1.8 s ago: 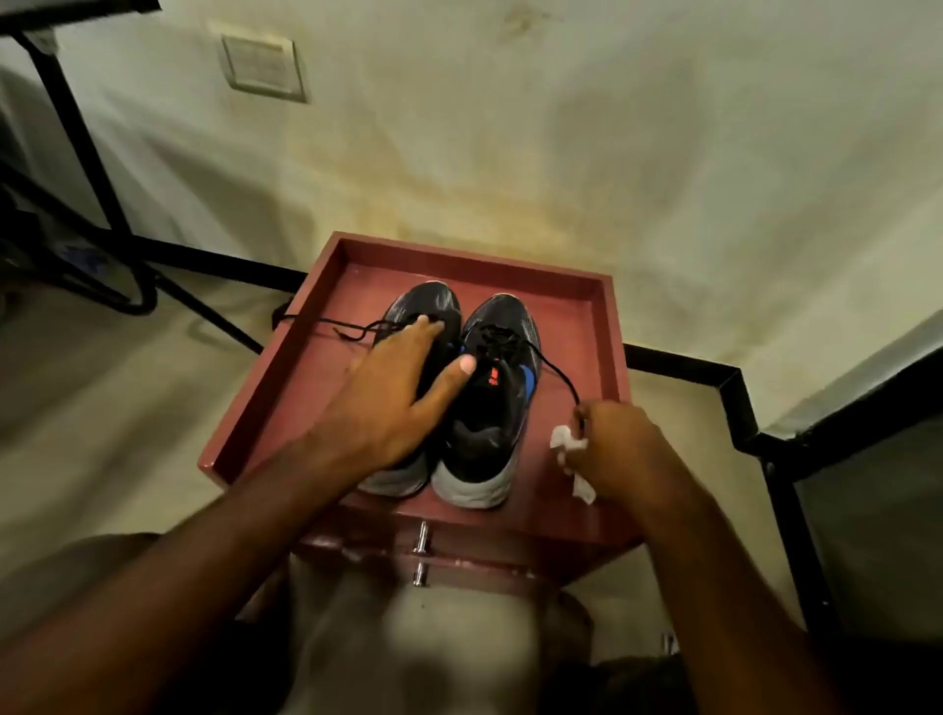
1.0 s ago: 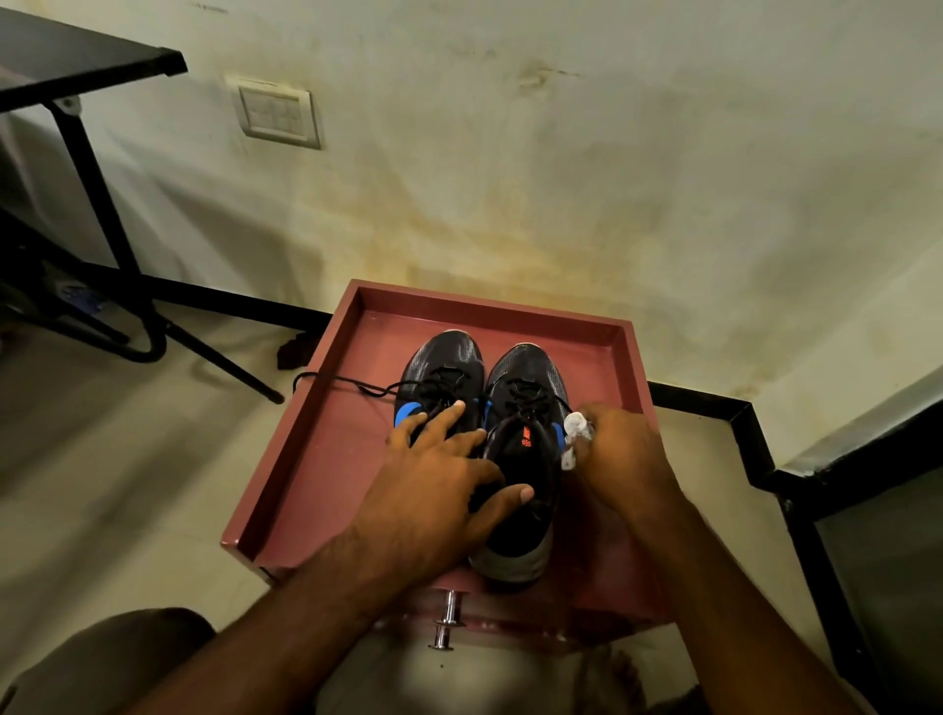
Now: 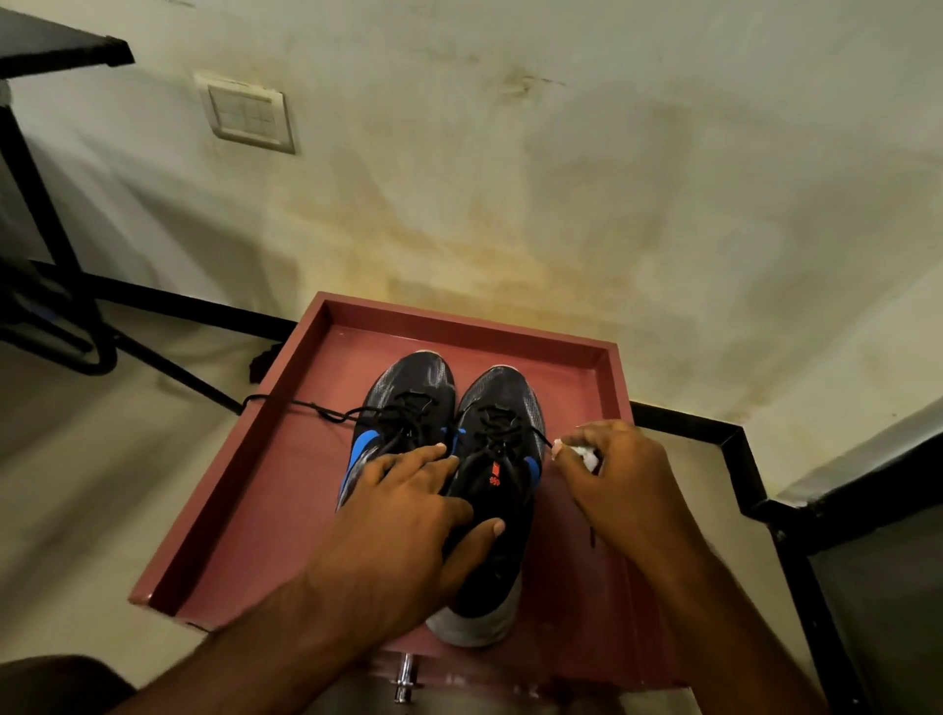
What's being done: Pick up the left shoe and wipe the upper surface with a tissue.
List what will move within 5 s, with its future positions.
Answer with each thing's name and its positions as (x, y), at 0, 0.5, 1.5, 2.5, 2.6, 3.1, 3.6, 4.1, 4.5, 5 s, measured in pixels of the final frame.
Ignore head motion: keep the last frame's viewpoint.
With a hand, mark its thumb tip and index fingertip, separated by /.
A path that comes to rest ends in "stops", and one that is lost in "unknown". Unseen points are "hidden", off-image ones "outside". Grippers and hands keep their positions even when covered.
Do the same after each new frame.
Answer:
black sneaker with blue swoosh (left foot): (393, 464) (389, 466) (367, 441) (353, 452) (360, 458) (392, 499) (385, 534) (378, 547) (371, 581) (367, 575)
black sneaker with blue swoosh (right foot): (491, 498) (486, 498) (428, 544) (510, 455) (516, 457) (545, 456) (531, 467) stops
crumpled white tissue: (584, 458) (556, 456) (567, 469) hidden hidden (569, 499) (562, 464) (525, 461) (499, 452) (483, 479)
left hand: (503, 523)/(476, 522) (502, 526)/(475, 524) (395, 482)/(445, 453) (391, 469)/(328, 422) (393, 462)/(334, 422) (419, 524)/(411, 415) (420, 540)/(393, 453) (428, 493)/(397, 440) (427, 503)/(426, 478) (415, 477)/(435, 478)
right hand: (564, 446)/(564, 438) (574, 446)/(563, 439) (568, 464)/(552, 452) (503, 490)/(490, 487) (511, 477)/(504, 481) (558, 476)/(561, 485) (546, 453)/(541, 442) (526, 451)/(531, 437) (498, 454)/(493, 426) (477, 495)/(474, 478)

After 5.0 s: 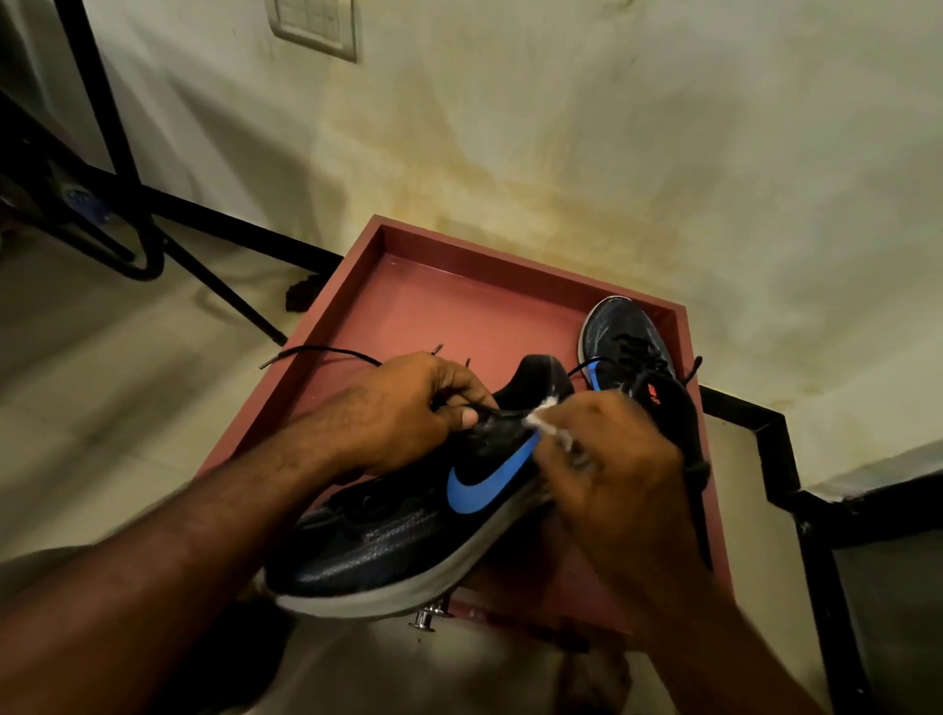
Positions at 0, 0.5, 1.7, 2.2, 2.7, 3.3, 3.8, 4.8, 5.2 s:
black sneaker with blue swoosh (left foot): (423, 504) (423, 518) (422, 517) (430, 512) (428, 507) (430, 508) (433, 524) (438, 523) (420, 541)
crumpled white tissue: (551, 425) (503, 443) (496, 477) (587, 437) (549, 434) (521, 423) (487, 453) (647, 401) (590, 422)
left hand: (478, 414)/(499, 417) (484, 424)/(506, 432) (480, 421)/(501, 430) (498, 416)/(482, 436) (496, 405)/(490, 436) (492, 400)/(497, 431) (494, 420)/(504, 421) (484, 414)/(505, 435) (543, 468)/(520, 456)
right hand: (543, 440)/(542, 423) (511, 451)/(506, 436) (491, 492)/(490, 475) (579, 432)/(578, 418) (547, 442)/(540, 422) (526, 438)/(521, 421) (502, 468)/(494, 451) (651, 389)/(640, 364) (579, 419)/(577, 392)

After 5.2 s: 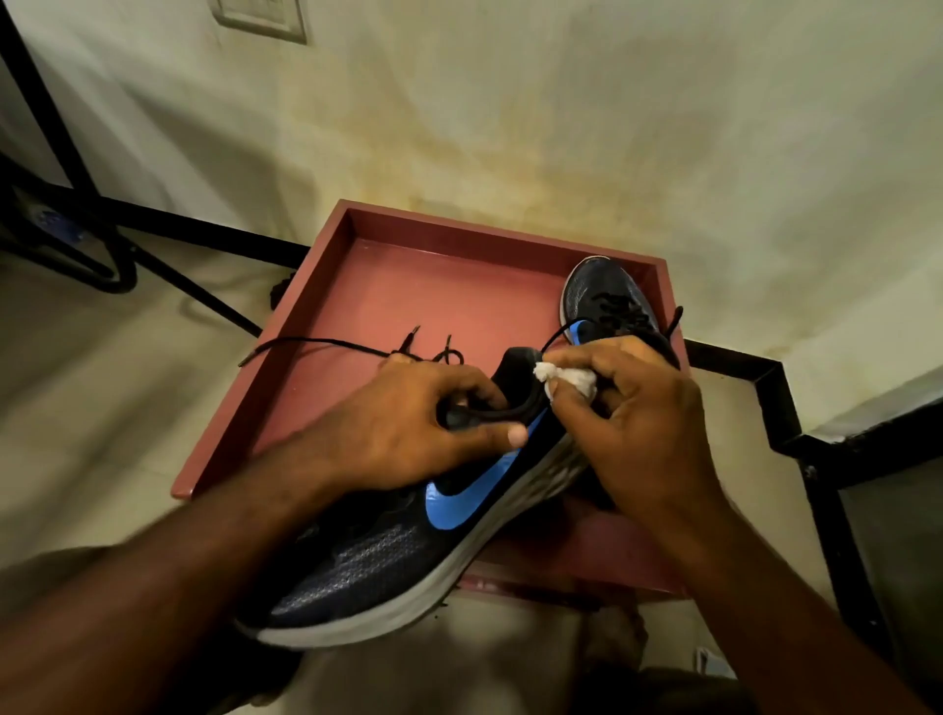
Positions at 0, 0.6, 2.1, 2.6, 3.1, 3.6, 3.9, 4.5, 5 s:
black sneaker with blue swoosh (left foot): (405, 513) (427, 521) (410, 517) (394, 472) (397, 486) (395, 485) (397, 485) (393, 490) (407, 489)
crumpled white tissue: (567, 379) (559, 377) (604, 360) (537, 382) (478, 423) (435, 437) (482, 412) (453, 398) (496, 441)
left hand: (521, 428)/(501, 421) (524, 446)/(541, 407) (481, 484)/(493, 449) (440, 381)/(444, 403) (452, 398)/(454, 419) (449, 399)/(449, 418) (451, 391)/(451, 410) (457, 398)/(452, 420) (461, 390)/(464, 406)
right hand: (556, 377)/(551, 351) (569, 379)/(559, 358) (582, 355)/(581, 341) (536, 386)/(528, 361) (479, 430)/(476, 406) (446, 453)/(443, 441) (480, 425)/(479, 407) (459, 416)/(452, 399) (480, 434)/(479, 426)

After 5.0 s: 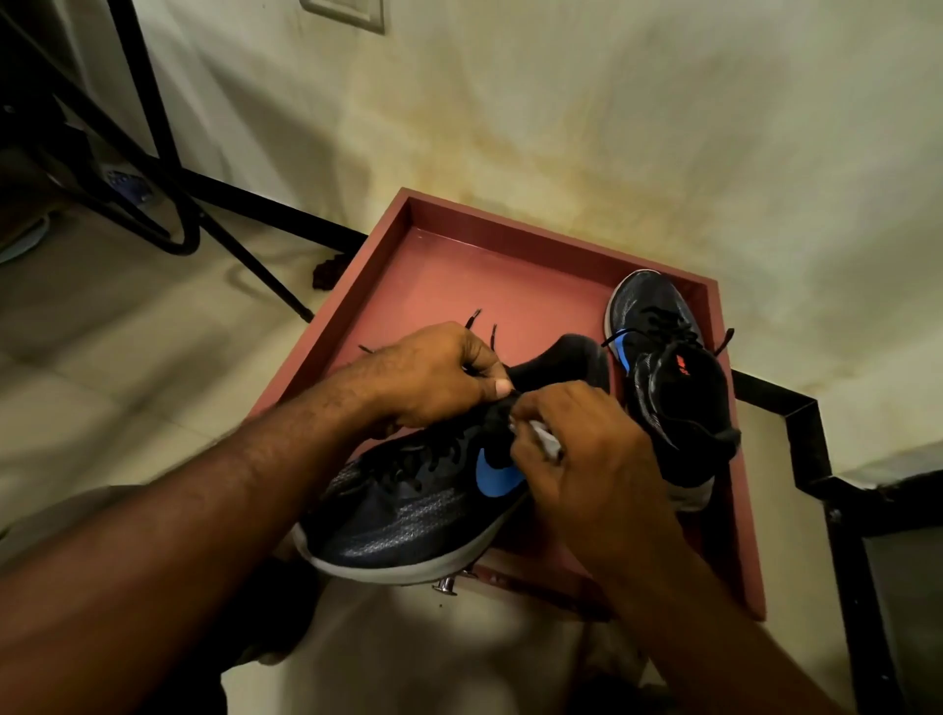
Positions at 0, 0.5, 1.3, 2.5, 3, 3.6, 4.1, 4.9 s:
black sneaker with blue swoosh (left foot): (446, 472) (449, 473) (449, 474) (453, 469) (456, 459) (460, 475) (463, 451) (472, 449)
crumpled white tissue: (541, 436) (546, 436) (553, 435) (574, 402) (636, 375) (625, 373) (604, 360) (599, 359)
left hand: (508, 383)/(510, 399) (512, 394)/(508, 412) (508, 387)/(506, 400) (513, 378)/(511, 392) (498, 369)/(503, 399) (510, 384)/(516, 418) (567, 391)/(563, 388) (557, 386)/(550, 397)
right hand: (525, 428)/(525, 420) (496, 481)/(495, 469) (538, 432)/(540, 419) (570, 407)/(564, 402) (660, 365)/(650, 340) (646, 358)/(650, 347) (588, 384)/(608, 330) (619, 363)/(618, 363)

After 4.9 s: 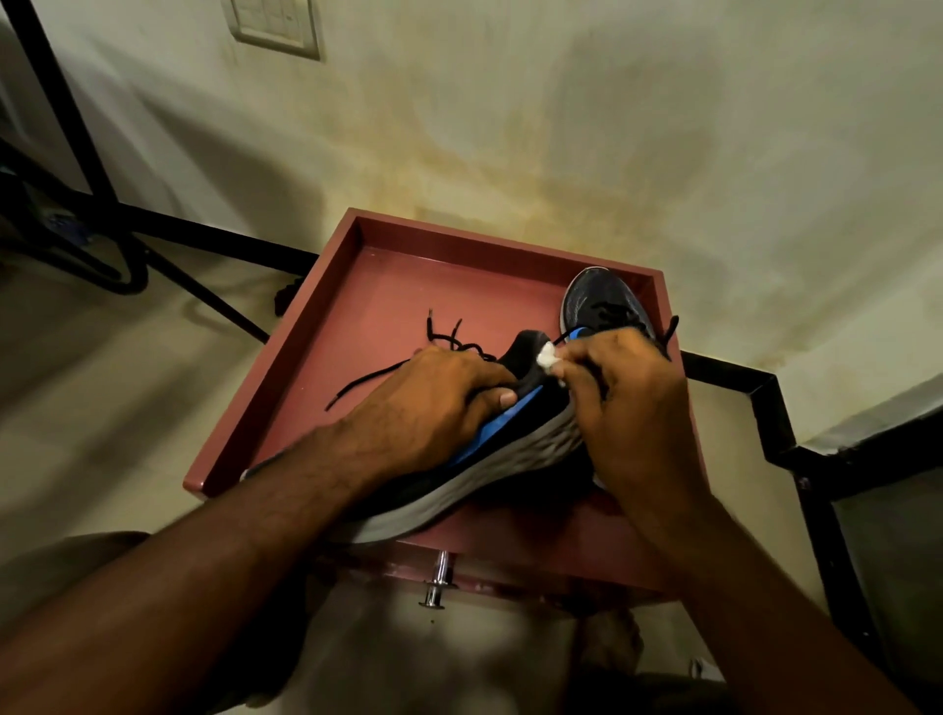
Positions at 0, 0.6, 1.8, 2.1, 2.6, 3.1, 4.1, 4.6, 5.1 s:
black sneaker with blue swoosh (left foot): (435, 460) (432, 482) (407, 409) (407, 433) (414, 439) stops
crumpled white tissue: (550, 358) (568, 374) (578, 377) (544, 386) (483, 404) (514, 394) (512, 393) (518, 384) (486, 410)
left hand: (511, 388)/(508, 400) (529, 456)/(512, 448) (488, 444)/(473, 344) (484, 474)/(493, 380) (489, 472)/(468, 339) (491, 482)/(443, 383) (493, 473)/(445, 379) (492, 485)/(449, 383) (493, 483)/(450, 385)
right hand: (569, 360)/(568, 360) (586, 381)/(579, 380) (567, 390)/(569, 360) (522, 407)/(490, 367) (500, 419)/(488, 405) (545, 397)/(538, 390) (506, 389)/(512, 367) (518, 391)/(535, 378) (487, 427)/(488, 414)

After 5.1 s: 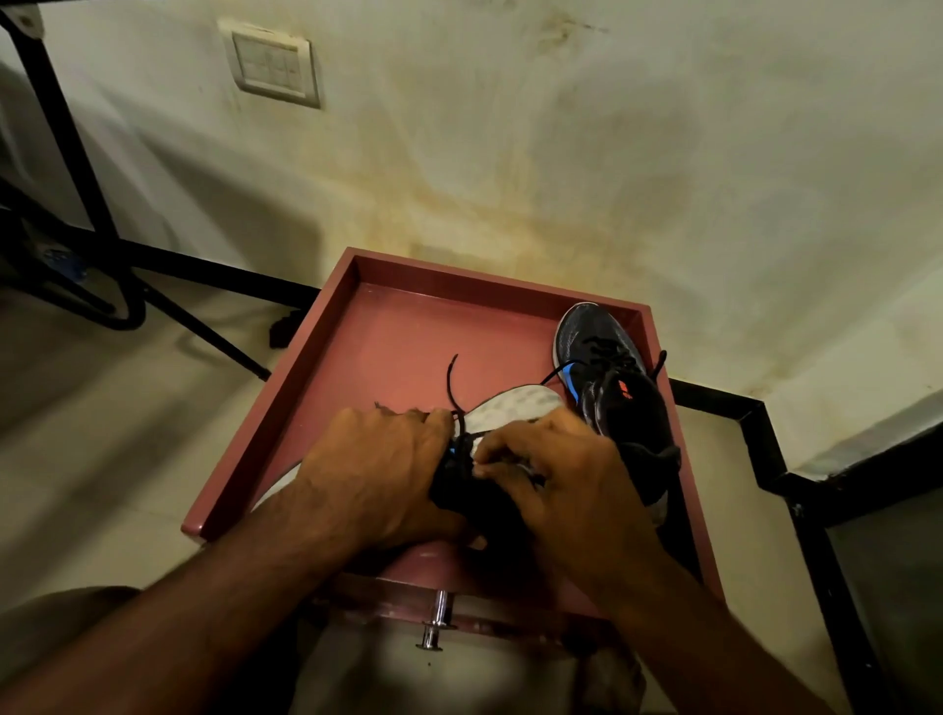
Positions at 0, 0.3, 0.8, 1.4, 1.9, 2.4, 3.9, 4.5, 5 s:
crumpled white tissue: (483, 448) (485, 444) (487, 448) (563, 369) (525, 411) (533, 407) (523, 415) (549, 407) (535, 412)
left hand: (490, 521)/(446, 422) (488, 522)/(441, 423) (492, 518)/(442, 424) (497, 514)/(447, 409) (501, 513)/(452, 411) (496, 452)/(500, 403) (480, 416)/(471, 403) stops
right hand: (484, 465)/(485, 452) (495, 462)/(489, 447) (491, 450)/(490, 438) (573, 396)/(564, 378) (535, 428)/(529, 416) (532, 416)/(532, 397) (546, 415)/(541, 412) (561, 408)/(557, 403) (552, 410)/(542, 406)

